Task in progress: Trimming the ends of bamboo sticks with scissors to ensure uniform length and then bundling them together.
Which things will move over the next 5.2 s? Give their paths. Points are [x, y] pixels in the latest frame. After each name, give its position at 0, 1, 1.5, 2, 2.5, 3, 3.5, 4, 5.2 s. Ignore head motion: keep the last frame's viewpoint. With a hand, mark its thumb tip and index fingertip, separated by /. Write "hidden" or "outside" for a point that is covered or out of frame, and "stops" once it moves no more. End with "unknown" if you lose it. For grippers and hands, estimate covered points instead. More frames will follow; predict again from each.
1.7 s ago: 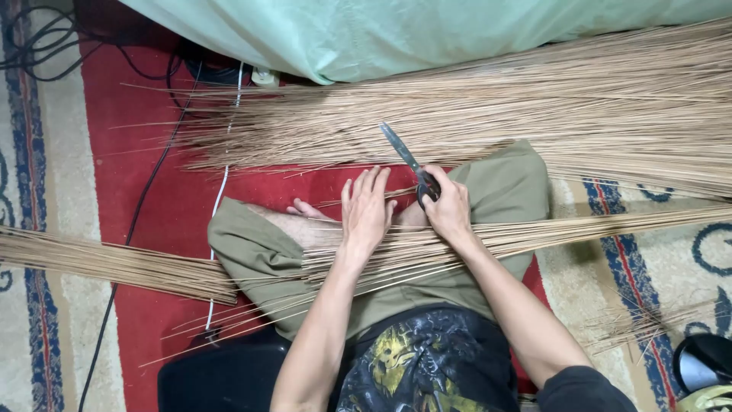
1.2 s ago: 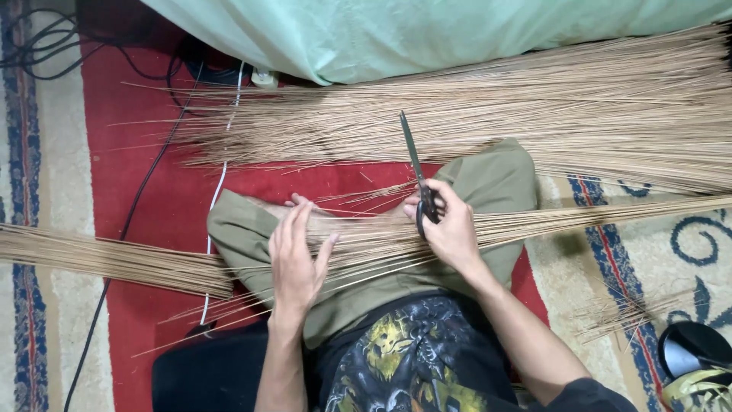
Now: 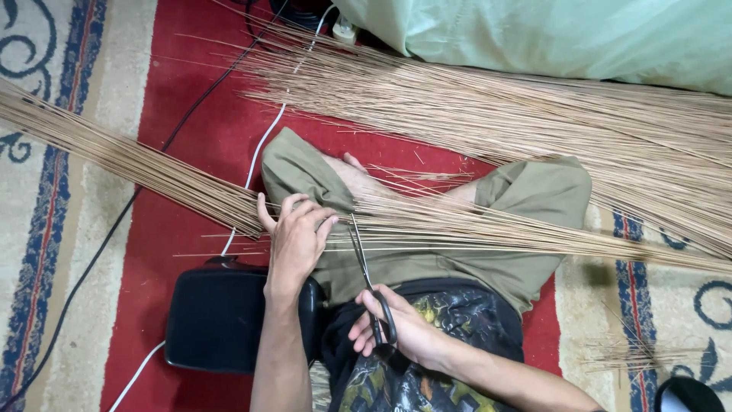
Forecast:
black-handled scissors: [369, 286] [355, 260] [355, 258] [355, 260] [355, 260] [355, 256] [438, 203] [477, 208] [477, 164]
bundle of thin bamboo sticks: [503, 232] [499, 231] [501, 230] [501, 229] [502, 230] [503, 234] [517, 241] [535, 247] [531, 250]
left hand: [336, 218]/[334, 215] [343, 228]/[344, 223] [344, 228]/[345, 224] [343, 228]/[346, 224] [340, 224]/[340, 220] [343, 224]/[345, 221] [409, 239]/[414, 238] [460, 236]/[454, 236] [431, 193]/[430, 177]
right hand: [367, 289]/[357, 303] [350, 264]/[343, 273] [347, 266]/[341, 272] [344, 270]/[346, 277] [344, 273]/[348, 278] [347, 275]/[345, 266] [419, 231]/[427, 206] [462, 237]/[471, 214] [472, 190]/[476, 169]

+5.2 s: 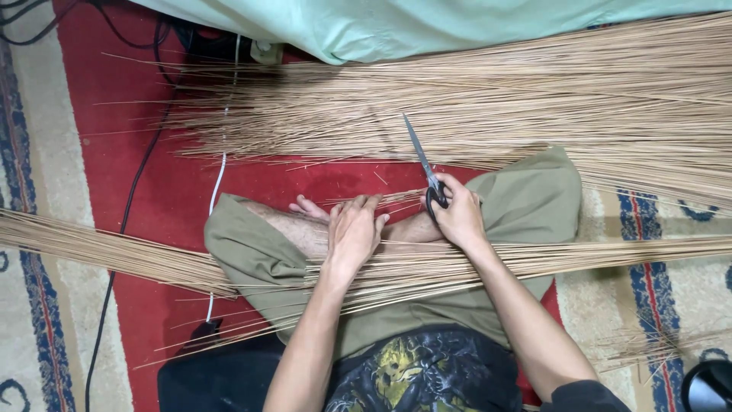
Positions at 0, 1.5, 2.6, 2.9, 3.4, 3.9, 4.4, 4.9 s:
black-handled scissors: [428, 172] [322, 329] [311, 341] [312, 342] [303, 333] [296, 307] stops
bundle of thin bamboo sticks: [503, 261] [444, 249] [433, 254] stops
left hand: [384, 217]/[380, 196] [272, 275]/[273, 266] [266, 278]/[267, 273] [268, 279]/[269, 272] [264, 278]/[266, 275] [270, 277]/[275, 273] stops
right hand: [428, 203]/[429, 177] [315, 353]/[314, 341] [307, 359]/[306, 357] [306, 359]/[304, 356] [296, 348]/[298, 348] [285, 318]/[293, 318] stops

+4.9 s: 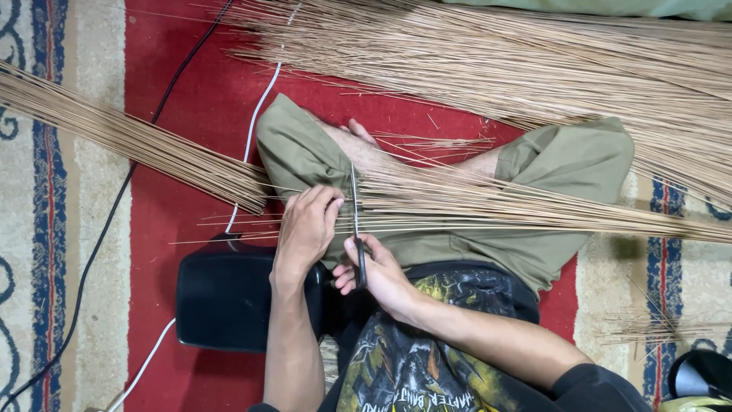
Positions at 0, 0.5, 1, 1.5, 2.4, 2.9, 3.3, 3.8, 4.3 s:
black-handled scissors: [356, 231] [357, 233] [354, 238] [399, 199] [499, 151] [493, 123] [509, 128] [445, 193] [392, 242]
bundle of thin bamboo sticks: [515, 207] [514, 208] [516, 210] [516, 213] [557, 222] [557, 222] [557, 222] [515, 210] [511, 201]
left hand: [342, 201]/[344, 199] [343, 200]/[344, 200] [335, 198]/[336, 196] [357, 214]/[362, 212] [459, 180]/[457, 180] [455, 168]/[454, 149] [363, 164]/[363, 155] [343, 213]/[340, 206] [340, 213]/[338, 207]
right hand: [349, 238]/[346, 243] [349, 240]/[345, 244] [343, 256]/[346, 254] [378, 231]/[391, 204] [471, 180]/[486, 157] [486, 157]/[496, 130] [492, 163]/[505, 139] [431, 223]/[426, 195] [394, 261]/[378, 250]

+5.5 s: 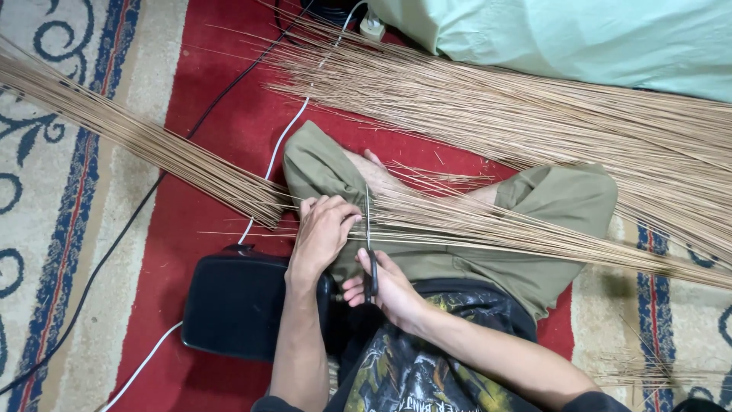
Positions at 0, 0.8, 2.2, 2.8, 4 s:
black-handled scissors: [369, 250] [369, 246] [370, 244] [372, 246] [413, 219]
bundle of thin bamboo sticks: [520, 232] [522, 233] [524, 232] [525, 232] [535, 240]
left hand: [360, 217]/[362, 216] [361, 217]/[362, 218] [363, 215]/[366, 214] [364, 212]/[365, 214] [369, 202]/[375, 198]
right hand: [362, 247]/[357, 259] [360, 248]/[356, 255] [361, 249]/[356, 256] [362, 252]/[359, 258] [399, 254]/[407, 228]

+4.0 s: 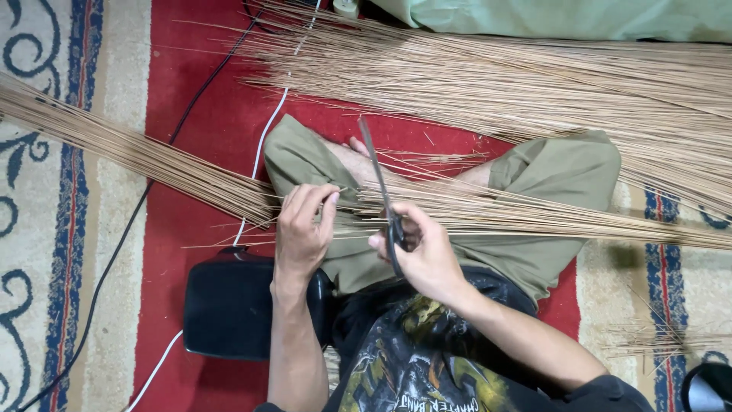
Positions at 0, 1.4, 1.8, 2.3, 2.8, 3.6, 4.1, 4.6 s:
black-handled scissors: [385, 204] [481, 132] [506, 126] [454, 159] [377, 238] [368, 259] [358, 265] [347, 251]
bundle of thin bamboo sticks: [515, 213] [549, 227] [549, 227] [522, 207] [506, 197] [503, 195] stops
left hand: [336, 192]/[342, 187] [428, 173]/[429, 172] [427, 153]/[427, 141] [336, 203]/[332, 191] [329, 220]/[331, 211] [328, 215]/[328, 212] [327, 204]/[328, 204] [328, 204]/[330, 203]
right hand: [374, 242]/[382, 214] [483, 167]/[486, 141] [496, 158]/[508, 135] [436, 186]/[441, 162] [369, 264]/[367, 247] [360, 284]/[358, 273] [359, 275]/[349, 286] [341, 257]/[336, 263]

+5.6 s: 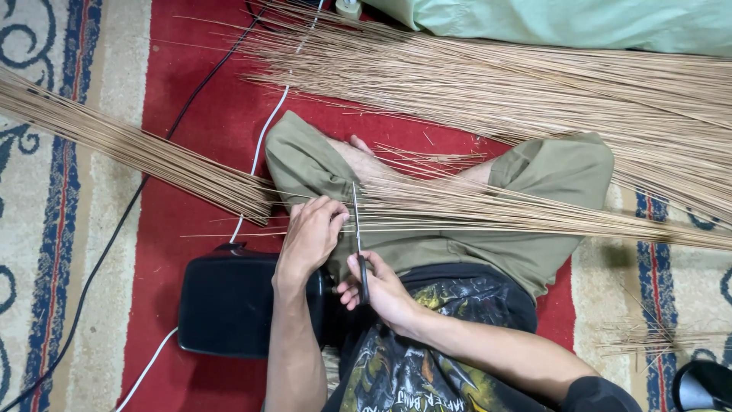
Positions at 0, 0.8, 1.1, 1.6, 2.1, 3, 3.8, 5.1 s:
black-handled scissors: [359, 250] [363, 250] [350, 254] [400, 193] [447, 190] [475, 158] [484, 147] [362, 280]
bundle of thin bamboo sticks: [515, 213] [515, 213] [519, 214] [526, 222] [542, 226] [556, 237] [556, 237] [493, 207]
left hand: [347, 216]/[347, 218] [345, 212]/[346, 213] [333, 206]/[334, 205] [376, 224]/[379, 222] [395, 226]/[399, 223] [427, 179]/[424, 183] [440, 176]/[442, 159] [325, 218]/[326, 213]
right hand: [351, 255]/[350, 259] [351, 263]/[352, 265] [345, 282]/[349, 269] [387, 222]/[397, 202] [427, 222]/[440, 203] [484, 190]/[483, 162] [487, 178]/[488, 154] [367, 297]/[358, 303]

